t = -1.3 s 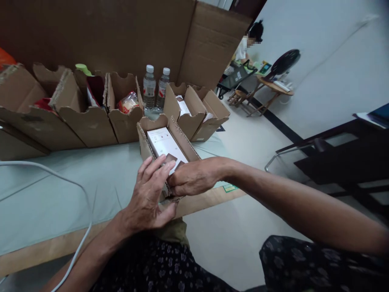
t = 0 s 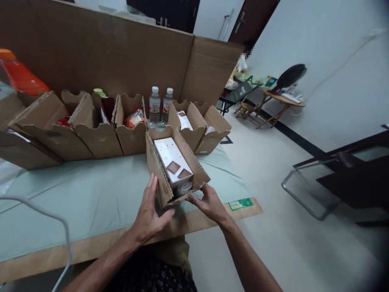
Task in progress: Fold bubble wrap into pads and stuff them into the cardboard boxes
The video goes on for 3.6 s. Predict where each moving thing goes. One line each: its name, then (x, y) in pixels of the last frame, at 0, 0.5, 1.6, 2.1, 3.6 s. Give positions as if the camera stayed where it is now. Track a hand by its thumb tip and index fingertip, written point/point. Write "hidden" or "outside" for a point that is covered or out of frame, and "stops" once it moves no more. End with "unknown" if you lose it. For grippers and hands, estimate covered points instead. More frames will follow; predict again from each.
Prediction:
cardboard box with white carton: (175, 169) (172, 150) (161, 122) stops
cardboard box with red and yellow snack packet: (131, 126) (131, 126) (131, 126) (132, 148) (156, 151)
left hand: (170, 206)/(157, 175) (164, 176)/(157, 153) (138, 192)/(141, 180) (106, 207)/(110, 198) (74, 205)/(80, 192)
right hand: (184, 193)/(187, 187) (179, 172)/(180, 161) (147, 147)/(143, 130) (142, 170)/(136, 173) (142, 202)/(139, 199)

